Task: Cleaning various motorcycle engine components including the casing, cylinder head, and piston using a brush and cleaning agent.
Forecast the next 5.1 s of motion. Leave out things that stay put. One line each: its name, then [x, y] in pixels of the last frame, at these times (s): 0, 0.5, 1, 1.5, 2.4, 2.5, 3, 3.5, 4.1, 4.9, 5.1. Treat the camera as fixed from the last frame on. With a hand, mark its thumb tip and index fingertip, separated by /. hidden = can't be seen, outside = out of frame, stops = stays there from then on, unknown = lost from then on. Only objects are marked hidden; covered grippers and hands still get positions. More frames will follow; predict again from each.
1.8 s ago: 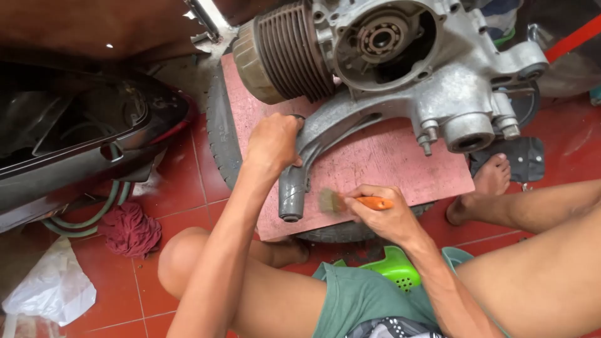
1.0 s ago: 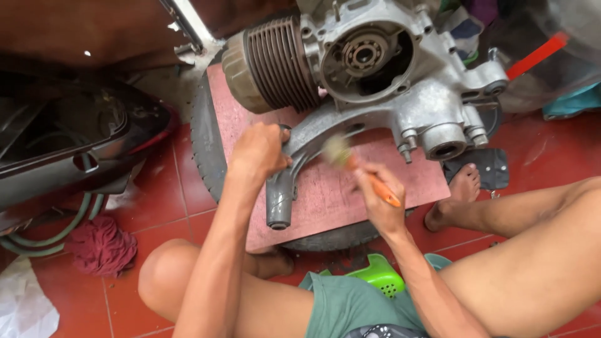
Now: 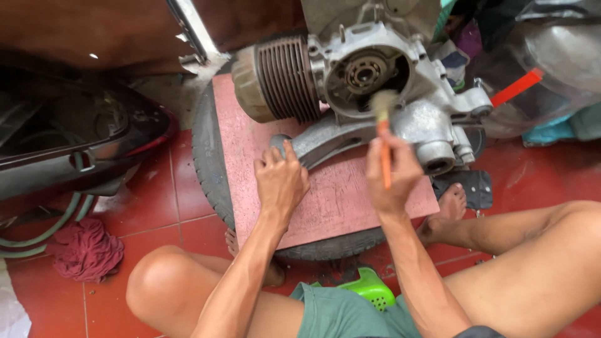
orange-handled paintbrush: [384, 138] [363, 166] [337, 195] [370, 206] [369, 226] [415, 211] [416, 184] [430, 216] [509, 128] [474, 154] [493, 154]
left hand: [296, 167]/[285, 144] [312, 172]/[311, 132] [308, 168]/[300, 135] [306, 163]/[285, 144] [307, 163]/[279, 145] [306, 160]/[270, 144] [304, 168]/[267, 145] [306, 170]/[267, 148] stops
right hand: [378, 140]/[379, 135] [359, 164]/[356, 165] [330, 186]/[329, 186] [356, 209]/[356, 208] [363, 230]/[366, 223] [410, 213]/[421, 196] [419, 177]/[420, 168] [438, 211]/[436, 199] [519, 113]/[508, 111] [499, 152]/[477, 145] [520, 150]/[502, 148]

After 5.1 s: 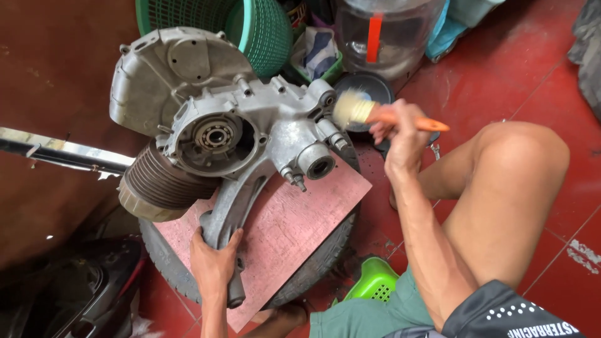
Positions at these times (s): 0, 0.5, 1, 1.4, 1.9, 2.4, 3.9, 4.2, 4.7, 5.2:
orange-handled paintbrush: [390, 115] [392, 107] [369, 137] [360, 188] [303, 217] [312, 231] stops
silver open-end wrench: hidden hidden hidden hidden hidden [561, 183] [266, 69] [272, 84] [266, 84] [254, 85]
aluminium engine casing with cylinder: [241, 141] [240, 142] [240, 138] [240, 133] [234, 141] [247, 157] [231, 149] [225, 149] [213, 144] [201, 163]
left hand: [240, 231]/[198, 231] [239, 231]/[196, 230] [237, 231]/[197, 230] [240, 225]/[199, 223] [242, 233]/[204, 232] [260, 240]/[252, 202] [248, 235]/[228, 207] [255, 187]/[245, 167] [304, 184]/[287, 140] [279, 174]/[271, 140]
right hand: [402, 103]/[390, 108] [407, 103]/[396, 99] [375, 130]/[364, 139] [365, 174]/[361, 181] [302, 212]/[299, 222] [396, 299]/[379, 286] [266, 96]/[300, 88] [278, 91]/[304, 93] [280, 89]/[299, 92] [271, 86]/[294, 84]

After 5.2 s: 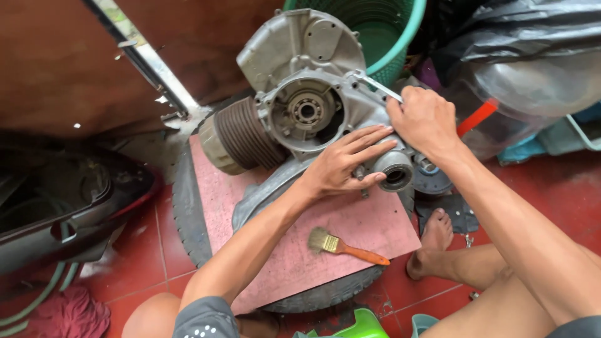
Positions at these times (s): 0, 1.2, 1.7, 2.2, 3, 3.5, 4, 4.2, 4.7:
silver open-end wrench: [387, 91] [450, 148] [466, 151] [449, 164] [456, 162] [422, 138] [382, 109] [366, 123] [350, 132]
aluminium engine casing with cylinder: [324, 127] [318, 123] [330, 114] [344, 113] stops
left hand: [384, 174]/[396, 142] [376, 181]/[384, 125] [366, 174]/[366, 122] [330, 209]/[329, 159] [322, 209]/[327, 170] [325, 213]/[332, 182] [330, 226]/[335, 198] stops
right hand: [393, 101]/[410, 110] [461, 171]/[459, 178] [481, 157]/[479, 151] [458, 175]/[454, 176] [472, 169]/[469, 166] [423, 127]/[411, 124] [366, 118]/[349, 110] [362, 130]/[345, 122] [352, 141]/[334, 135]

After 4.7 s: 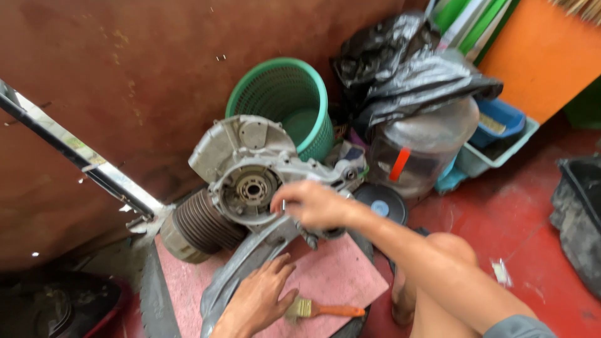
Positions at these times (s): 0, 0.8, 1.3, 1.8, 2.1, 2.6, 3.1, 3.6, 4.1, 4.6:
silver open-end wrench: [285, 206] [382, 168] [320, 173] [347, 178] [307, 175] [342, 181] [376, 186] [372, 222] [380, 196] [370, 175]
left hand: [293, 294]/[292, 266] [290, 295]/[290, 266] [291, 293]/[288, 265] [290, 291]/[286, 264] [290, 292]/[286, 265] [285, 291]/[286, 265] [287, 291]/[283, 264] [285, 289]/[282, 262] stops
right hand: [293, 211]/[277, 209] [397, 143]/[391, 135] [337, 176]/[316, 167] [341, 156]/[333, 147] [306, 175]/[294, 171] [313, 172]/[301, 163] [399, 167]/[404, 157] [396, 231]/[392, 241] [401, 185]/[395, 173] [381, 146]/[375, 136]

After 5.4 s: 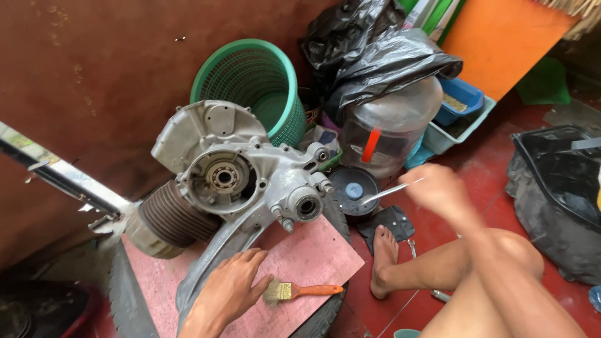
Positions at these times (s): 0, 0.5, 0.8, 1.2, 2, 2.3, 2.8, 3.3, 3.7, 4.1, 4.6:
orange-handled paintbrush: [303, 291] [303, 291] [303, 291] [303, 291] [303, 291] [278, 276] [308, 271] [308, 110] [219, 76] [238, 71] [272, 83]
silver open-end wrench: [391, 191] [475, 187] [472, 185] [419, 267] [446, 302] hidden hidden hidden hidden hidden hidden
left hand: [268, 278]/[262, 254] [402, 255]/[399, 220] [556, 219]/[545, 189] [429, 291]/[421, 273] [205, 264]/[209, 245] [180, 260]/[172, 235] [141, 263]/[121, 238] [224, 263]/[194, 252] [226, 276]/[205, 250] [212, 261]/[195, 246] [199, 266]/[164, 256]
right hand: [408, 182]/[413, 189] [495, 212]/[495, 218] [482, 233]/[474, 227] [416, 280]/[412, 281] [512, 261]/[492, 274] [283, 298]/[281, 271] [320, 277]/[314, 262] [301, 123]/[315, 132] [223, 83]/[228, 78] [235, 71]/[243, 84] [265, 78]/[274, 96]

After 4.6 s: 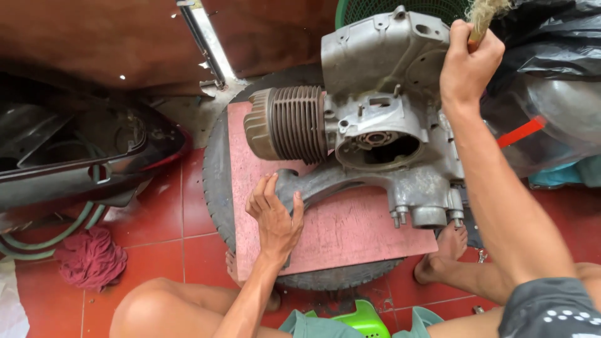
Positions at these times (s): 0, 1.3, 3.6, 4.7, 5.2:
orange-handled paintbrush: [477, 34] [555, 103] [472, 96] [456, 79] [452, 176]
aluminium engine casing with cylinder: [394, 141] [415, 157] [411, 141] [396, 141] [383, 140]
round finned cylinder head: [259, 125] [275, 138] [189, 129] [303, 186] [365, 237]
left hand: [299, 195]/[276, 174] [290, 148]/[260, 106] [123, 158]/[156, 120] [250, 212]/[269, 168] [347, 251]/[351, 229]
right hand: [462, 23]/[458, 50] [514, 75]/[510, 69] [497, 43]/[471, 38] [459, 21]/[454, 28] [437, 179]/[462, 146]

